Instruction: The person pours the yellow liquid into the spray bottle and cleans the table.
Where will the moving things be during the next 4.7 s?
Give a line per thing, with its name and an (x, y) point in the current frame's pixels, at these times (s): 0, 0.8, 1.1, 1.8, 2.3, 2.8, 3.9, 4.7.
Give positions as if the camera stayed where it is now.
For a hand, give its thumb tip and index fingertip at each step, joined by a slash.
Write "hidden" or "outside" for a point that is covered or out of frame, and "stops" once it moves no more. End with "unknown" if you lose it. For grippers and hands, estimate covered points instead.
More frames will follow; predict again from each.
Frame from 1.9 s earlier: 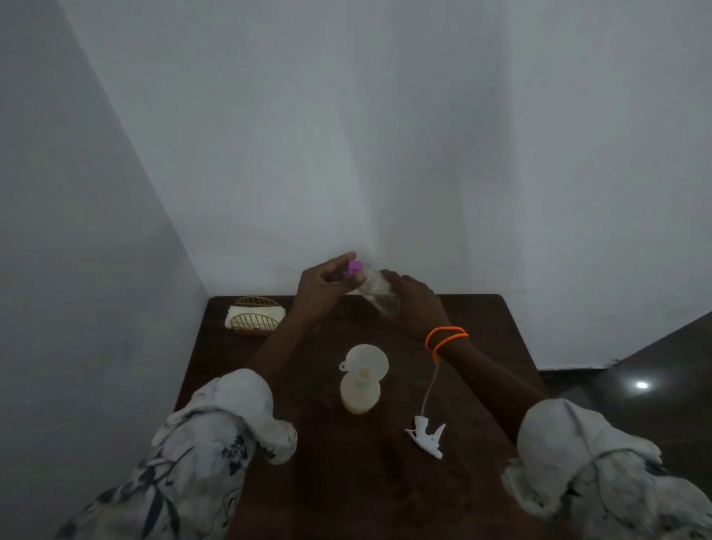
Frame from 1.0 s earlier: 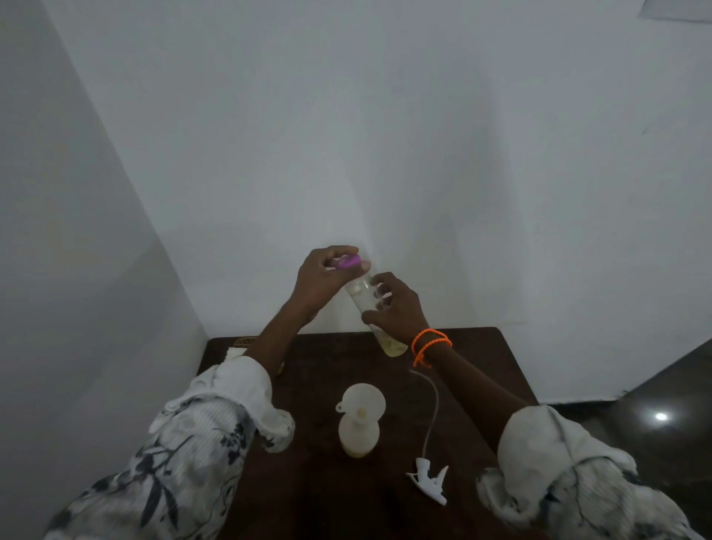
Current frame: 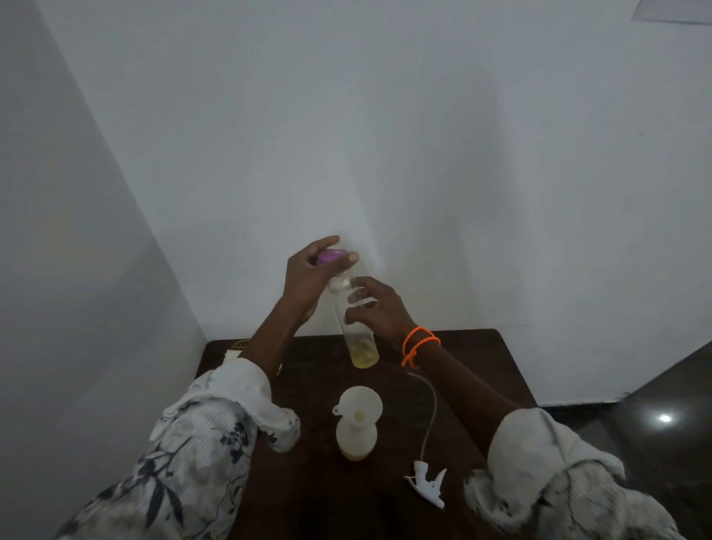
clear bottle with yellow liquid: (353, 321) (358, 312) (354, 321) (355, 314) (348, 308) (344, 306) (347, 313) (348, 312)
purple bottle cap: (330, 257) (334, 262) (332, 265) (335, 252) (324, 242) (326, 244) (319, 249) (329, 251)
left hand: (353, 258)/(341, 243) (342, 255)/(336, 252) (331, 262)/(338, 255) (328, 248)/(333, 245) (345, 237)/(335, 235) (338, 235)/(332, 235) (329, 247)/(337, 243) (329, 246)/(338, 240)
right hand: (347, 320)/(349, 287) (344, 320)/(356, 286) (344, 323)/(347, 292) (347, 309)/(346, 283) (340, 302)/(341, 275) (337, 303)/(338, 273) (334, 305)/(334, 282) (324, 304)/(339, 284)

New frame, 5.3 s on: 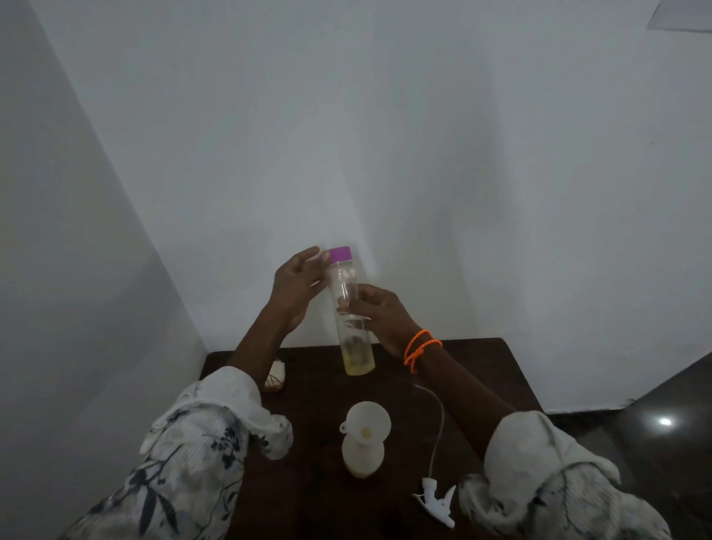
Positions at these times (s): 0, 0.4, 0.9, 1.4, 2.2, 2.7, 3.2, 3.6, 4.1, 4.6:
clear bottle with yellow liquid: (350, 318) (349, 319) (348, 321) (340, 330) (316, 339) stops
purple bottle cap: (339, 255) (339, 257) (337, 264) (334, 285) (316, 317) stops
left hand: (328, 259)/(323, 253) (327, 262)/(329, 260) (317, 257)/(328, 262) (331, 287)/(333, 277) (314, 338)/(311, 324) (311, 342)/(304, 325) (336, 393)/(337, 391) (345, 419)/(346, 421) (343, 421)/(344, 415) (341, 416)/(345, 409)
right hand: (342, 306)/(340, 292) (339, 306)/(338, 291) (338, 310)/(342, 292) (332, 332)/(338, 307) (313, 339)/(318, 321) (315, 343)/(320, 319) (375, 377)/(377, 376) (386, 420)/(388, 418) (390, 411)/(389, 408) (389, 408)/(389, 407)

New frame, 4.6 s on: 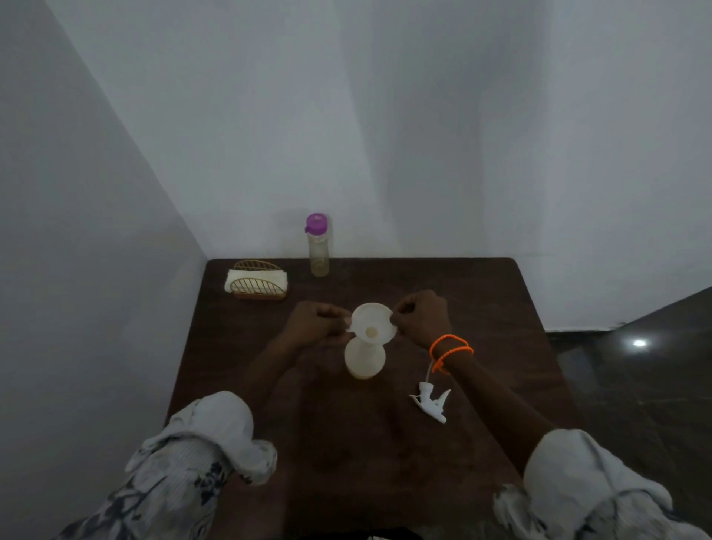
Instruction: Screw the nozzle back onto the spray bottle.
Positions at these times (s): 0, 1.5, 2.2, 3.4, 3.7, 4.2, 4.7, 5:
white plastic funnel: (373, 324) (373, 327) (363, 276) (340, 271) stops
white spray nozzle with tube: (432, 403) (432, 403) (432, 403) (432, 403) (432, 403) (427, 390) (421, 392) (420, 390)
left hand: (346, 325)/(350, 319) (339, 328)/(343, 322) (343, 284)/(345, 280) (341, 296)/(336, 291) (343, 341)/(342, 324) (370, 383)/(350, 341) (372, 383)/(355, 342) (379, 384)/(350, 332)
right hand: (395, 320)/(395, 318) (398, 323)/(397, 322) (380, 279)/(381, 276) (400, 301)/(404, 296) (427, 375)/(432, 376) (421, 385)/(425, 403) (424, 394)/(414, 373) (428, 384)/(414, 371)

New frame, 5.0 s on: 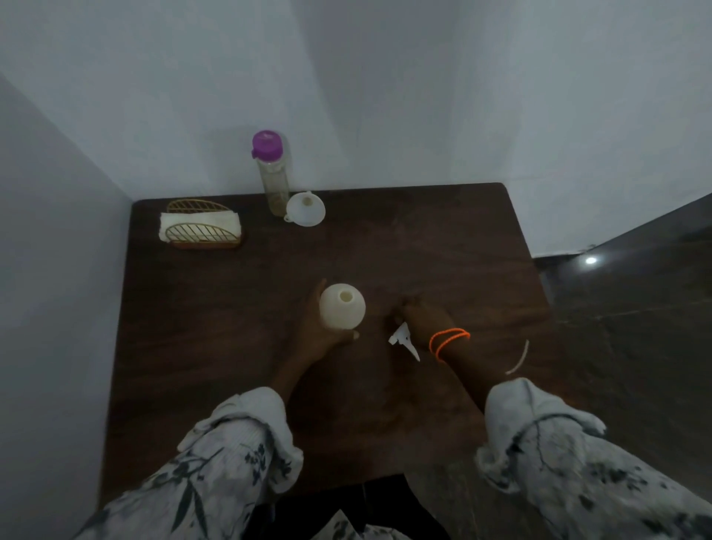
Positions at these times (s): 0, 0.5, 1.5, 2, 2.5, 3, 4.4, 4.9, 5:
translucent spray bottle: (342, 307) (331, 306) (312, 285) (309, 276) (306, 258) (319, 253) (329, 230) (331, 223) (334, 222)
white spray nozzle with tube: (404, 338) (410, 254) (476, 101) (484, 100) (454, 107) (365, 143) (352, 147) (338, 145) (339, 143)
left hand: (359, 338)/(322, 282) (350, 332)/(319, 290) (339, 311)/(295, 267) (334, 302)/(290, 257) (330, 290)/(285, 238) (343, 288)/(301, 231) (358, 263)/(303, 207) (364, 250)/(304, 205) (367, 246)/(308, 203)
right hand: (413, 332)/(397, 319) (419, 269)/(419, 249) (458, 117)/(497, 117) (469, 120)/(505, 113) (446, 134)/(489, 100) (364, 172)/(395, 127) (330, 177)/(352, 186) (319, 186)/(341, 198) (317, 182)/(360, 201)

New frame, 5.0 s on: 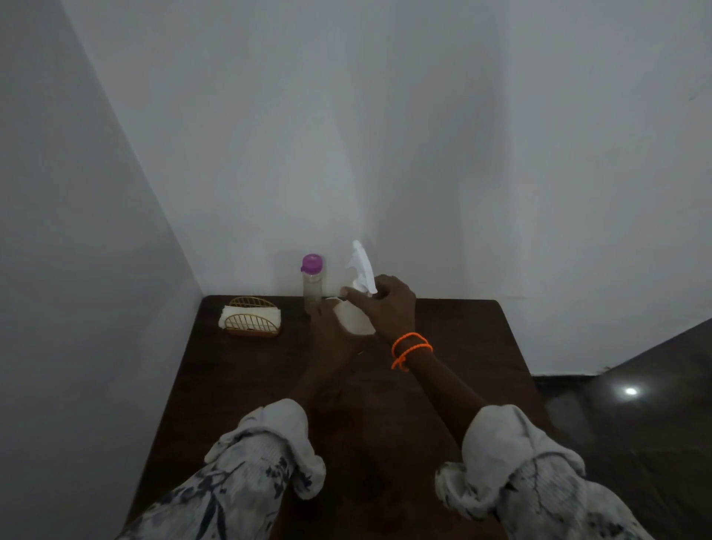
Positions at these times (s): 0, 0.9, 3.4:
translucent spray bottle: (355, 318) (359, 340) (388, 447)
white spray nozzle with tube: (363, 268) (371, 289) (403, 380)
left hand: (378, 337)/(338, 304) (382, 357)/(344, 321) (401, 475)/(371, 435)
right hand: (347, 291)/(374, 305) (350, 308)/(373, 313) (377, 384)/(397, 377)

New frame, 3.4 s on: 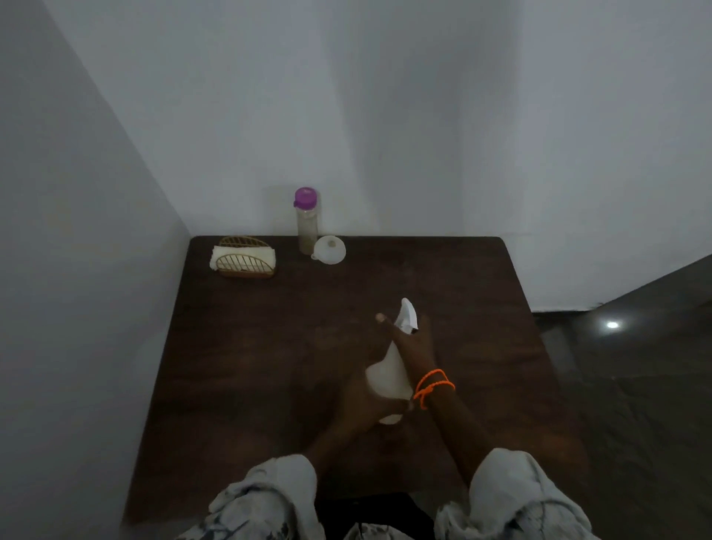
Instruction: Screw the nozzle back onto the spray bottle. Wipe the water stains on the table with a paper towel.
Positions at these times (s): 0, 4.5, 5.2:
translucent spray bottle: (389, 381) (385, 241) (385, 241)
white spray nozzle with tube: (406, 317) (393, 207) (393, 207)
left hand: (403, 406)/(372, 370) (373, 267)/(357, 248) (218, 245)/(212, 243)
right hand: (379, 321)/(399, 314) (374, 270)/(392, 271) (267, 250)/(276, 249)

